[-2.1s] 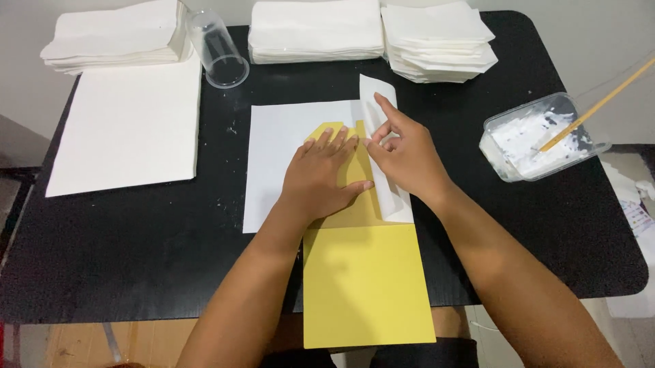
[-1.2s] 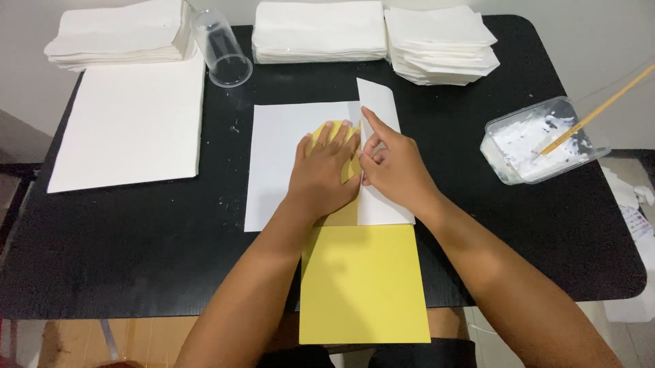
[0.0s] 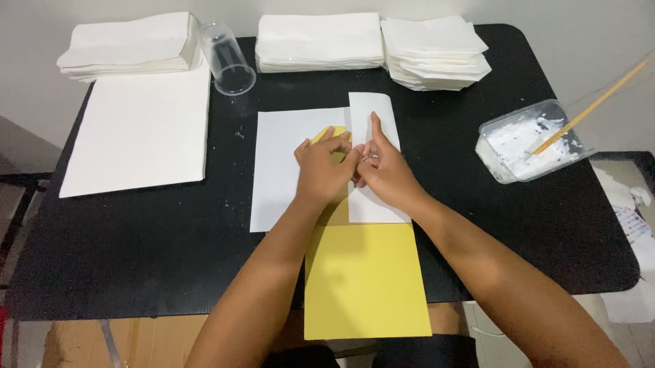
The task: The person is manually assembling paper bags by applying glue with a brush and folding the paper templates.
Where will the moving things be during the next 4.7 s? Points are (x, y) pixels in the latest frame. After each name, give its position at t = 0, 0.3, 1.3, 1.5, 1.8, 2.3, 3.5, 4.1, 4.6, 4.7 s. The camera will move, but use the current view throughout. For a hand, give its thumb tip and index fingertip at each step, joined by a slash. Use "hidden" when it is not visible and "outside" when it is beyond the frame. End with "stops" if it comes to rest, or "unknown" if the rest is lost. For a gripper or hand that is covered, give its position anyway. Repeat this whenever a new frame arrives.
left hand: (359, 150)/(357, 152) (351, 151)/(349, 152) (374, 188)/(380, 157) (370, 184)/(377, 154) (369, 180)/(377, 153) (366, 180)/(373, 152) (403, 152)/(407, 121) (372, 221)/(377, 192) (357, 229)/(350, 204) (352, 228)/(343, 205)
right hand: (363, 168)/(376, 114) (379, 148)/(381, 115) (369, 260)/(416, 204) (372, 263)/(418, 207) (372, 267)/(415, 212) (374, 267)/(403, 219) (373, 268)/(403, 219) (380, 196)/(392, 183) (345, 142)/(343, 122) (344, 142)/(344, 121)

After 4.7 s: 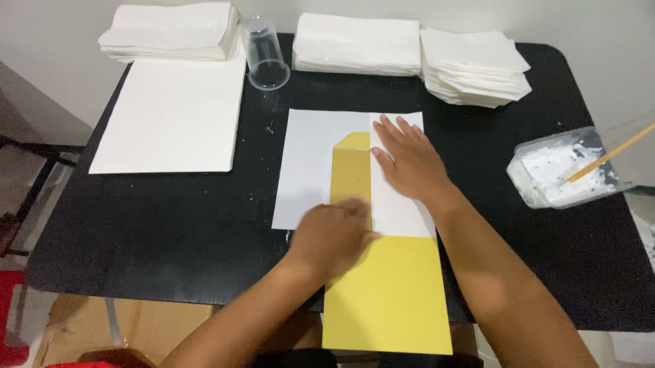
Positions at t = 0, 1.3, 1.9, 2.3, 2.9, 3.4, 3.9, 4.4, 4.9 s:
white paper sheet: (353, 172) (376, 172) (382, 171) (383, 173) (384, 172) (382, 171) stops
left hand: (374, 235)/(366, 210) (341, 157)/(333, 160) (388, 167)/(385, 169) (366, 201)/(356, 168) (390, 201)/(377, 165) (399, 200)/(383, 164) (393, 202)/(376, 168) (390, 197)/(375, 162) (372, 184)/(371, 159)
right hand: (375, 147)/(375, 126) (379, 148)/(379, 126) (384, 150)/(380, 125) (385, 149)/(379, 125) (391, 140)/(386, 117) (374, 145)/(367, 126) (335, 146)/(334, 132) (334, 103)/(339, 91) (377, 162)/(372, 142)

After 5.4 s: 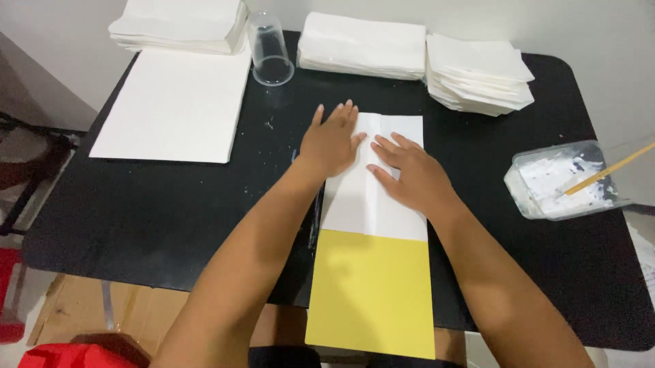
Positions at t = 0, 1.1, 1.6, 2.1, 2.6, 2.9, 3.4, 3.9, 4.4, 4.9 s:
white paper sheet: (376, 174) (378, 170) (358, 167) stops
wooden glue brush: (609, 170) (609, 170) (609, 170) (609, 170) (609, 170) (609, 170) outside outside outside (423, 106)
left hand: (366, 131)/(356, 111) (375, 211)/(341, 158) (351, 212)/(358, 186) (376, 228)/(372, 205) (371, 226)/(379, 206) (376, 234)/(384, 212) (375, 234)/(382, 213) (372, 233)/(377, 212) (376, 237)/(375, 213) (358, 255)/(338, 210)
right hand: (373, 166)/(371, 145) (392, 153)/(387, 128) (383, 159)/(384, 133) (394, 151)/(391, 149) (547, 138)/(550, 140) outside outside outside outside (427, 92)/(437, 94)

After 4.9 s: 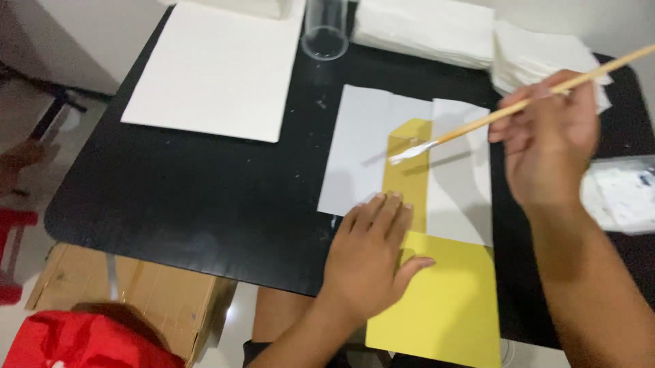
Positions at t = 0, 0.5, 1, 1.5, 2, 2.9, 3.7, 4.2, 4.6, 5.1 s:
wooden glue brush: (527, 102) (371, 100) (371, 88) (370, 92) (368, 78) (355, 69) (352, 55) (358, 45) (361, 40) (356, 44)
left hand: (432, 259)/(409, 208) (408, 242)/(383, 205) stops
right hand: (535, 86)/(546, 90) (392, 115)/(395, 112) (397, 108)/(401, 103) (390, 113)/(394, 109) (381, 97)/(391, 94) (367, 81)/(380, 81) (377, 61)/(388, 61) (391, 60)/(394, 52) (398, 49)/(401, 43) (391, 51)/(393, 48)

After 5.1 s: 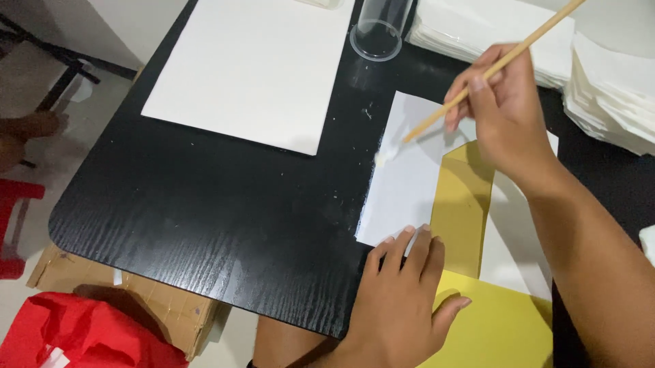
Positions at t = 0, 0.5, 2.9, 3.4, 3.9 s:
wooden glue brush: (484, 78) (480, 64) outside outside (500, 81)
left hand: (469, 299)/(438, 244) (469, 299)/(438, 244) (484, 311)/(460, 258) (481, 310)/(453, 250) (482, 307)/(449, 251)
right hand: (479, 70)/(483, 67) (488, 46)/(493, 43) outside outside (479, 75)/(494, 62)

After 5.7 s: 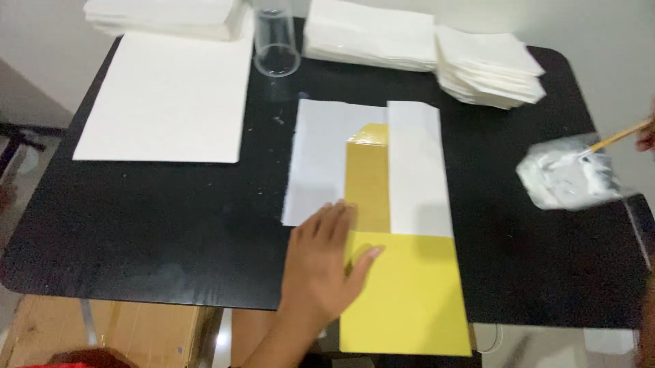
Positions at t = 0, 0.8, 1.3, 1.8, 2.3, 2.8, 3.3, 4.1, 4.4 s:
white paper sheet: (368, 166) (368, 166) (368, 166) (368, 166) (358, 166) (357, 167) (363, 166) (394, 177) (398, 180)
wooden glue brush: (637, 128) (616, 146) stops
left hand: (375, 249)/(354, 207) (383, 254)/(365, 214) (386, 255)/(364, 218) (360, 192)/(345, 154) (347, 120)/(339, 102) (329, 123)/(323, 95) (340, 145)/(295, 108) (350, 244)/(288, 183) (352, 232)/(288, 184)
right hand: (650, 104)/(639, 113) (546, 149)/(551, 133) (395, 169)/(407, 137) (396, 173)/(409, 145) stops

